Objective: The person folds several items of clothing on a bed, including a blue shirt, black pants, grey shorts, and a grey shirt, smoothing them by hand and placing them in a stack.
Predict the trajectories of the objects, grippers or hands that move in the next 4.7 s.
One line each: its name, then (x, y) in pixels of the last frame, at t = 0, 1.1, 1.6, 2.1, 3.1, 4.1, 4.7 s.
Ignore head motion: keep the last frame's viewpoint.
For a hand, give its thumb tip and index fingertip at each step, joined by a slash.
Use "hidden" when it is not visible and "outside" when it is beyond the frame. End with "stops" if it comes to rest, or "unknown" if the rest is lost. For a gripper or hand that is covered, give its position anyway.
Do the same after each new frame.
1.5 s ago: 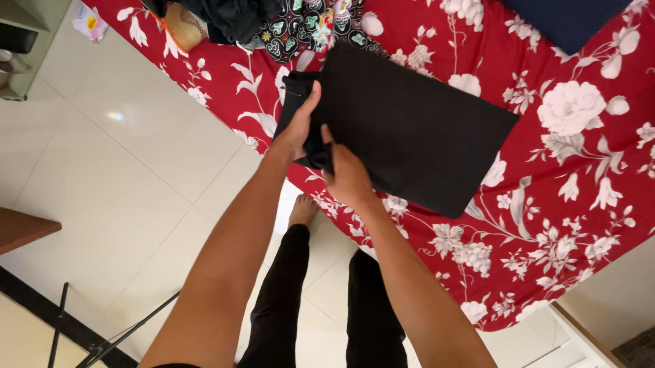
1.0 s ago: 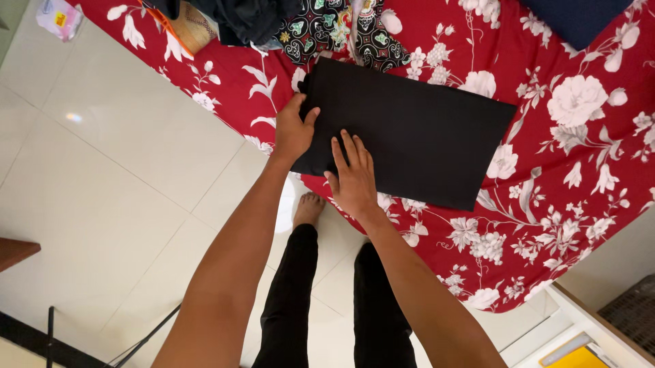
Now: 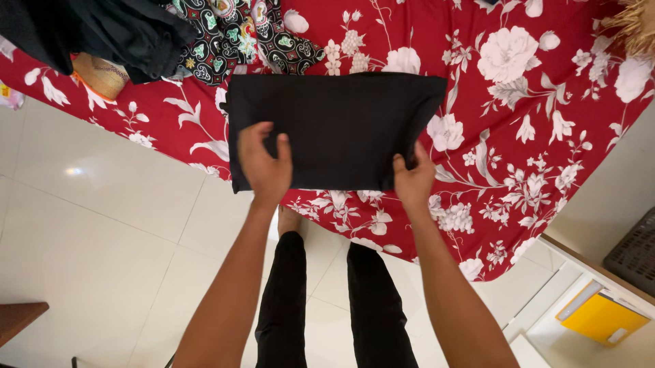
black pants: (336, 131) (311, 129) (311, 129) (288, 125) (275, 131) (352, 164) (325, 19)
left hand: (285, 137)/(270, 128) (340, 87)/(332, 85) (349, 152)/(353, 116) (267, 128)/(282, 130) (261, 152)/(238, 147) (221, 186)/(271, 148) outside
right hand: (396, 154)/(406, 137) (340, 192)/(335, 166) (355, 171)/(380, 154) (267, 182)/(278, 135) (271, 124)/(281, 93) (409, 175)/(417, 141) (377, 17)/outside

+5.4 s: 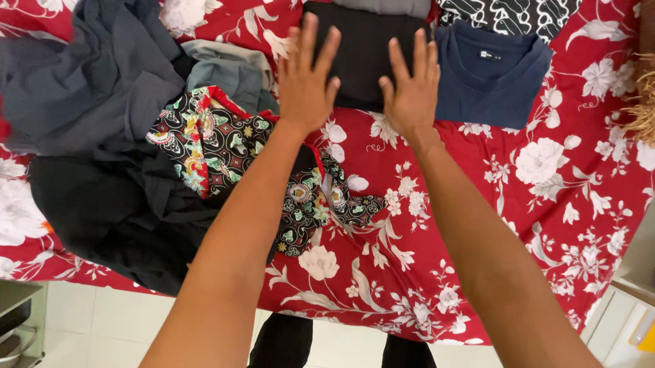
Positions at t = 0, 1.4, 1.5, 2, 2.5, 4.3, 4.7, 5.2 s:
grey printed shorts: (87, 87) (116, 97) (119, 106) (170, 223) outside outside hidden outside
left hand: (332, 81)/(318, 38) (57, 157)/(93, 166) (50, 125)/(113, 142) (184, 362)/(168, 292) unknown
right hand: (387, 86)/(403, 50) (117, 135)/(103, 132) (119, 195)/(98, 189) outside/(241, 349) unknown

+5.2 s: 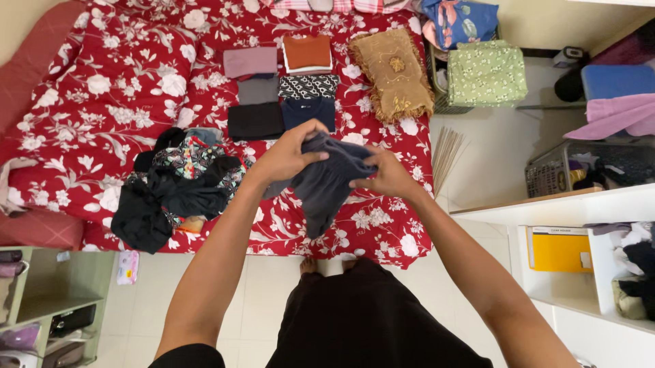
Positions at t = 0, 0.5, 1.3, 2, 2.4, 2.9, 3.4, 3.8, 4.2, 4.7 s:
grey printed shorts: (327, 176) (346, 156) (362, 164) (409, 139) (387, 177) (367, 199) (362, 194) (365, 192) (367, 196) (370, 195)
left hand: (329, 156)/(328, 139) (335, 150)/(335, 132) (342, 151)/(340, 136) (369, 148)/(375, 143) (330, 204)/(334, 203) (331, 223)/(326, 214) (325, 223)/(318, 223) (321, 223)/(314, 223) (323, 227)/(314, 230) (370, 234)/(375, 240)
right hand: (352, 189)/(353, 172) (360, 183)/(363, 155) (396, 179)/(406, 169) (406, 185)/(406, 175) (352, 232)/(350, 227) (387, 182)/(381, 172) (378, 156)/(376, 153) (410, 176)/(412, 173) (417, 190)/(422, 194) (412, 196)/(413, 199)

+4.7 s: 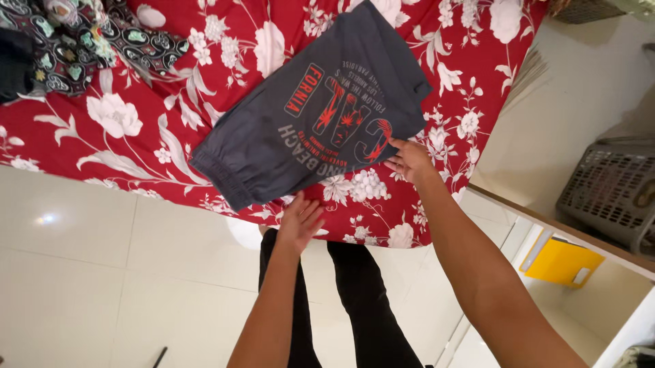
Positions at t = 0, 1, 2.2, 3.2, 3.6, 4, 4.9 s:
grey printed shorts: (319, 114) (307, 120) (337, 122) (334, 119) (336, 124) (325, 131) (307, 127)
left hand: (296, 191)/(305, 195) (218, 155)/(195, 139) (390, 154)/(416, 122) (404, 118)/(420, 112) (355, 174)/(362, 159) (364, 193)/(368, 184) (338, 139)/(322, 129)
right hand: (391, 141)/(391, 144) (363, 45)/(376, 24) (407, 150)/(415, 149) (382, 170)/(375, 164) (387, 171)/(391, 175) (428, 137)/(431, 147) (409, 92)/(410, 90)

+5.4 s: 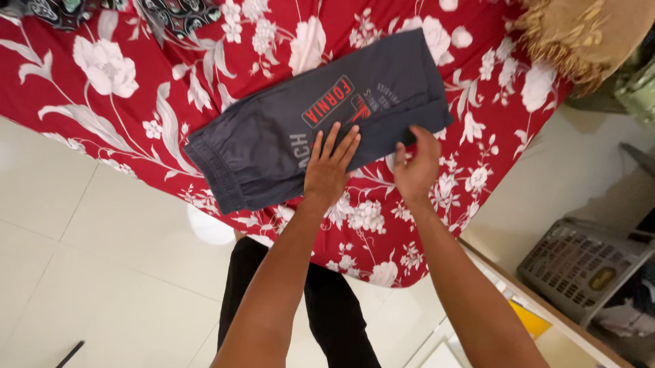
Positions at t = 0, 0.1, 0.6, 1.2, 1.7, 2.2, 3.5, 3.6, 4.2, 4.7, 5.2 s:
grey printed shorts: (322, 121) (323, 121) (290, 106) (281, 117) (276, 116) (254, 122) (229, 143) (220, 148) (235, 129) (274, 147) (355, 25)
left hand: (355, 174)/(359, 134) (352, 176)/(352, 134) (231, 140)/(269, 132) (213, 147)/(198, 138) (258, 134)/(215, 97) (195, 123)/(221, 117) (227, 147)/(234, 110) (221, 140)/(228, 102) (187, 134)/(174, 139) (69, 148)/(156, 124) outside
right hand: (397, 143)/(408, 127) (411, 137)/(425, 128) (298, 140)/(292, 116) (250, 191)/(229, 158) (286, 146)/(289, 113) (248, 175)/(238, 126) (193, 179)/(210, 152) (199, 181)/(229, 158) (208, 161)/(233, 149) (263, 207)/(295, 157) (495, 35)/outside

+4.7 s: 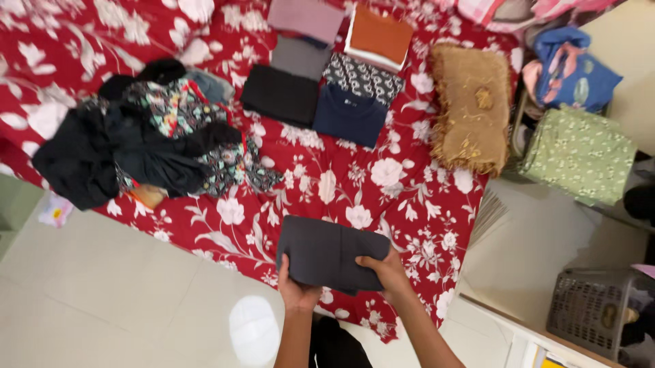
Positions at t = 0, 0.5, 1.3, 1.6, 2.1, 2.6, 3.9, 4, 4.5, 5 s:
grey printed shorts: (333, 254) (367, 185) (390, 80) (381, 88) (375, 89) (369, 78) stops
dark charcoal garment: (164, 155) (164, 155) (164, 155) (164, 155) (164, 155) (164, 155) (147, 160) (173, 182) (168, 199) (226, 268)
left hand: (286, 255)/(304, 244) (345, 175)/(338, 164) (367, 62)/(367, 61) (361, 73)/(354, 66) (378, 83)/(380, 65) (276, 116)/(275, 108) (105, 170)/(85, 164) (128, 156)/(98, 140) (61, 190)/(73, 190) (13, 307)/(53, 282)
right hand: (358, 260)/(363, 242) (411, 198)/(409, 183) (413, 81)/(421, 75) (402, 88)/(415, 83) (381, 82)/(390, 69) (322, 120)/(324, 111) (152, 181)/(149, 175) (161, 206)/(155, 201) (258, 223)/(257, 221) (409, 223)/(376, 220)

